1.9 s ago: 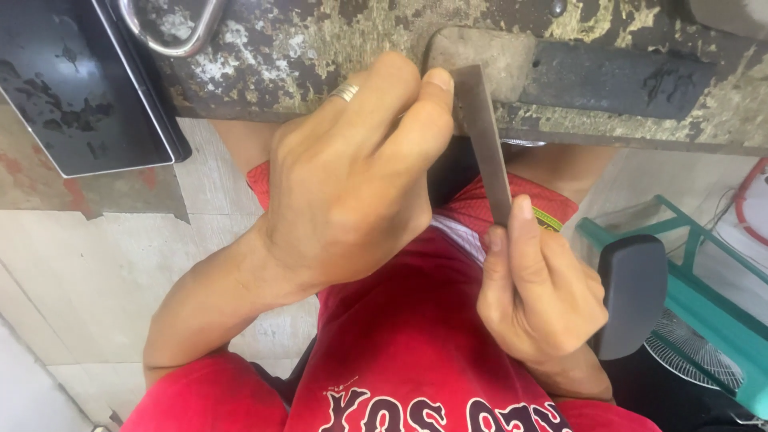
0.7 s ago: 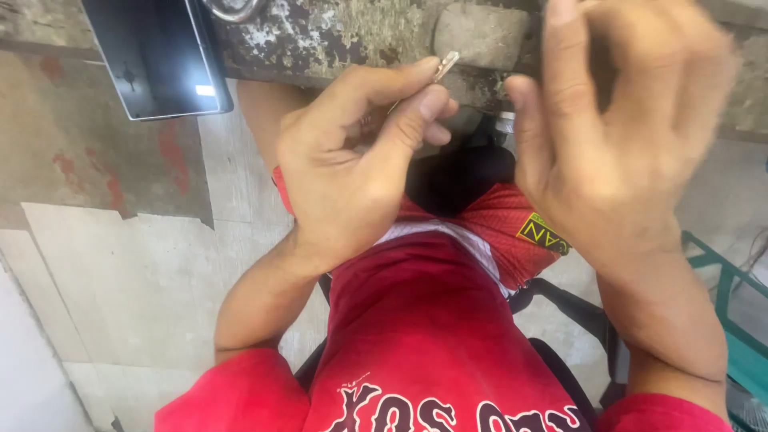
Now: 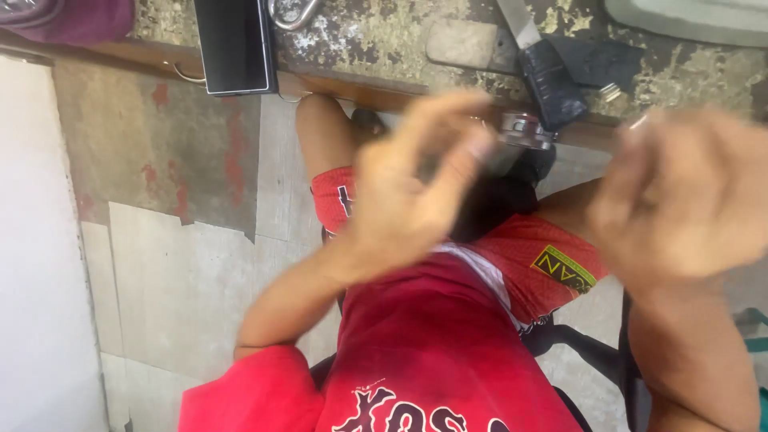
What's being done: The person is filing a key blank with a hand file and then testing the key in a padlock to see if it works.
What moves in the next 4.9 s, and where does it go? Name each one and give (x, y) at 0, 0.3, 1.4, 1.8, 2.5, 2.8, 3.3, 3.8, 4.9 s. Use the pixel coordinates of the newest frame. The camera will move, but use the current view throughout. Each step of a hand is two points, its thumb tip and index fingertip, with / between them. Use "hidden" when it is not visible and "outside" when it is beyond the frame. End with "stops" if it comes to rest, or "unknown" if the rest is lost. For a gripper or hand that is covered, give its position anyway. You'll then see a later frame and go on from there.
small metal key blank: (637, 122) (689, 78) (549, 208) (534, 223) (478, 201) (464, 206) (460, 211) (462, 202) (458, 202)
silver long-shackle padlock: (294, 11) (328, 48) (480, 215) (483, 220) (449, 198) (442, 209) (449, 215) (439, 199) (441, 206)
left hand: (470, 130)/(475, 91) outside (532, 231)/(514, 215) (528, 205)/(505, 193) (476, 170)/(456, 176) (457, 187)/(445, 195) (464, 197)/(455, 181) (450, 179)/(442, 176) (441, 200)/(442, 187)
right hand: (633, 125)/(642, 120) (701, 85)/(713, 90) (579, 208)/(580, 194) (554, 227)/(557, 221) (493, 201)/(489, 196) (482, 202)/(470, 213) (469, 206)/(474, 232) (477, 196)/(470, 220) (467, 195)/(468, 214)

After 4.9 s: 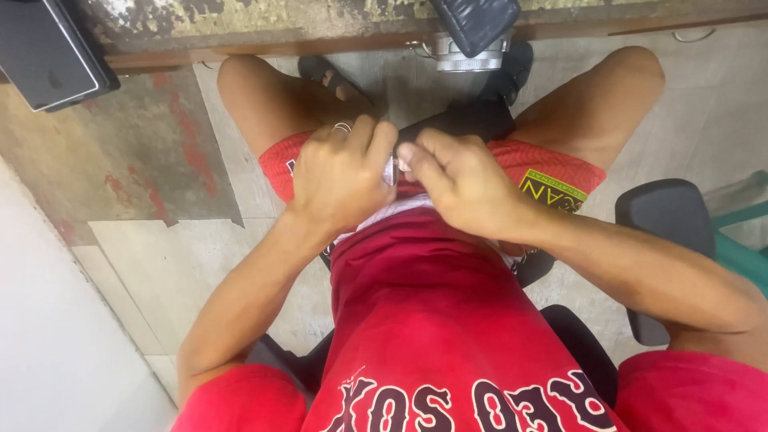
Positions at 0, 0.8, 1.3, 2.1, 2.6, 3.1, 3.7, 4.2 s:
small metal key blank: (402, 166) (408, 157) hidden hidden (410, 172) (412, 160) (407, 177) (400, 192)
silver long-shackle padlock: (389, 170) (396, 166) (389, 170) (398, 171) (394, 178) (395, 170) (383, 181) (382, 196)
left hand: (385, 165)/(382, 150) (386, 142)/(384, 140) (418, 184)/(411, 174) (420, 182)/(416, 170) (421, 200)/(412, 201) (390, 175)/(385, 153) (396, 186)/(387, 178) (391, 205)/(380, 196)
right hand: (408, 155)/(418, 176) (412, 139)/(419, 170) (413, 163)/(411, 168) (415, 158)/(420, 167) (409, 154)/(421, 170) (414, 153)/(430, 178) (416, 178)/(413, 182) (409, 193)/(406, 193)

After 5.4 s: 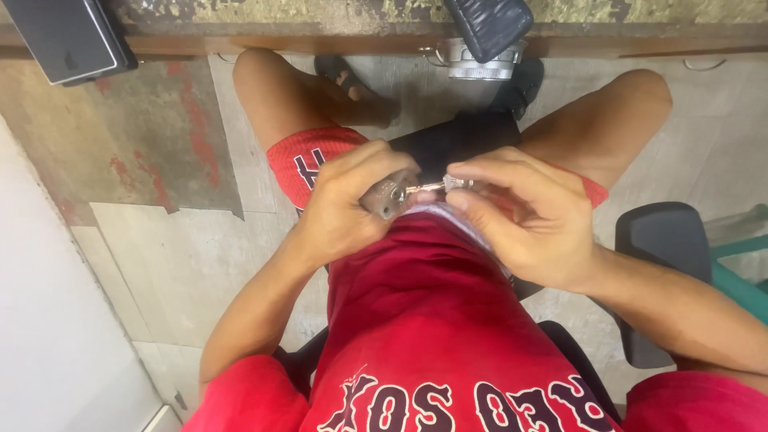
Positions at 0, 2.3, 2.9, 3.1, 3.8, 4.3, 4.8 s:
flat metal hand file with black handle: (486, 22) (486, 22) (486, 22) (486, 22) outside (405, 5) (415, 25)
small metal key blank: (439, 185) (435, 101) (270, 43) outside outside outside (310, 3)
silver long-shackle padlock: (386, 197) hidden outside stops
left hand: (430, 196)/(417, 173) outside (268, 77)/(292, 47) (215, 5)/outside outside (205, 1)/outside (244, 41)/(279, 7)
right hand: (451, 197)/(455, 170) (463, 120)/(471, 124) (296, 104)/(280, 76) (343, 9)/outside (466, 83)/(437, 24) (445, 75)/(417, 11) (438, 114)/(445, 61)

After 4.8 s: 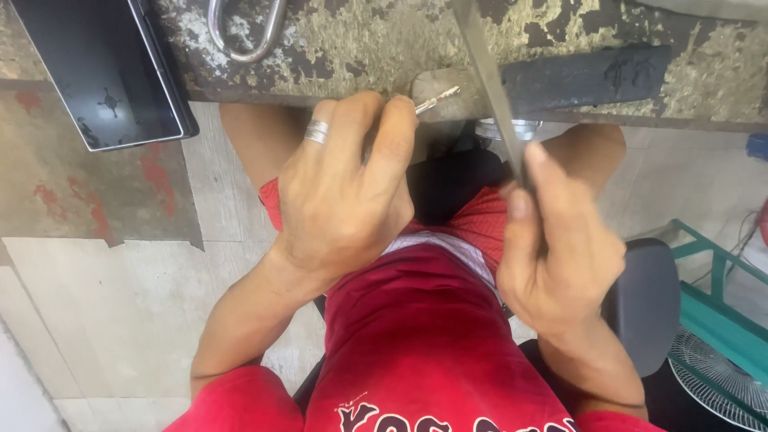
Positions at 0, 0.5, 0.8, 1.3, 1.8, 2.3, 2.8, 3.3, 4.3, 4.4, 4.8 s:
flat metal hand file with black handle: (500, 114) (486, 134) (466, 172) (445, 88) (459, 176) (441, 82) (446, 87) (458, 163) (480, 125) (483, 121) (521, 108)
small metal key blank: (432, 102) (431, 87) (449, 75) (422, 84) (450, 71) (454, 72) (459, 72) (456, 78) (434, 85) (433, 78) (444, 62)
left hand: (358, 130)/(398, 102) (353, 123)/(398, 91) (387, 108)/(398, 91) (388, 97)/(398, 87) (390, 110)/(396, 99) (390, 118)/(397, 93) (401, 120)/(403, 88) (390, 118)/(396, 106) (387, 108)/(392, 117) (405, 93)/(398, 103) (378, 85)/(391, 101)
right hand: (524, 194)/(536, 150) (487, 202)/(512, 149) (494, 224)/(492, 191) (473, 167)/(476, 121) (486, 233)/(481, 196) (474, 167)/(467, 111) (479, 173)/(472, 117) (483, 223)/(480, 189) (499, 190)/(506, 151) (496, 189)/(505, 152) (537, 192)/(554, 146)

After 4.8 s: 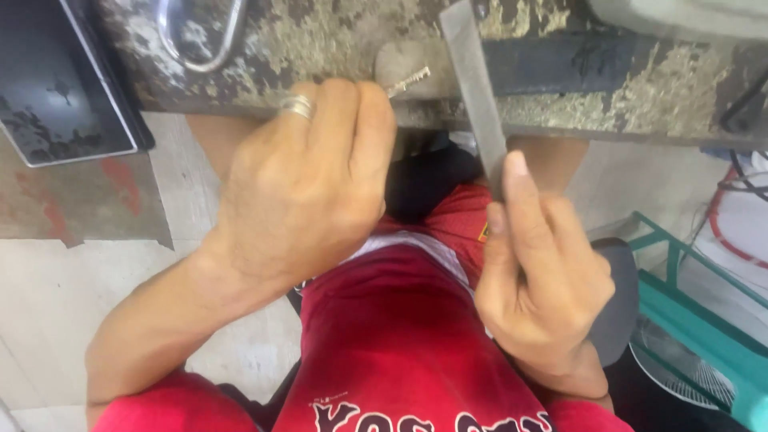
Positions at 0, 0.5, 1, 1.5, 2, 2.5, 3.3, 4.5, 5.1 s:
flat metal hand file with black handle: (487, 120) (441, 51) (433, 58) (461, 76) (425, 133) (437, 53) (438, 107) (410, 132) (408, 75)
small metal key blank: (406, 83) (399, 76) (397, 82) (404, 79) (420, 71) (403, 86) (381, 91) (390, 28) (373, 56)
left hand: (338, 107)/(354, 119) (349, 108)/(351, 139) (347, 109)/(351, 144) (346, 117)/(351, 141) (338, 104)/(353, 129) (347, 120)/(350, 127) (357, 102)/(351, 108) (311, 73)/(343, 61) (330, 85)/(355, 58)
right hand: (501, 208)/(517, 165) (463, 136)/(470, 80) (455, 135)/(460, 81) (476, 156)/(491, 110) (450, 201)/(456, 168) (454, 134)/(463, 81) (462, 185)/(471, 147) (434, 206)/(437, 160) (428, 153)/(432, 96)

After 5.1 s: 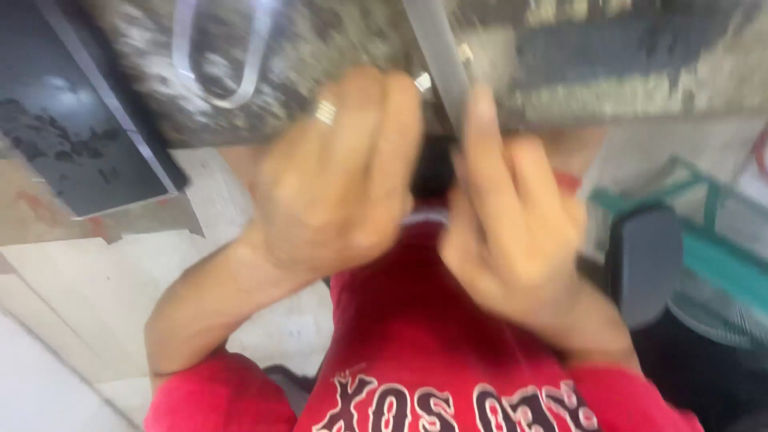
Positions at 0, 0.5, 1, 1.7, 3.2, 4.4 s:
flat metal hand file with black handle: (449, 78) (474, 93) (535, 93) (457, 74) (524, 18) (490, 70)
small metal key blank: (424, 82) (426, 76) (440, 64) (430, 73) (454, 67) (455, 39)
left hand: (385, 128)/(398, 78) (345, 136)/(387, 92) (343, 133)/(389, 79) (342, 125)/(389, 90) (389, 116)/(388, 136) (367, 68)/(404, 67)
right hand: (473, 158)/(479, 102) (503, 190)/(524, 143) (542, 190)/(576, 147) (486, 172)/(502, 124) (532, 112)/(563, 55) (517, 158)/(535, 106)

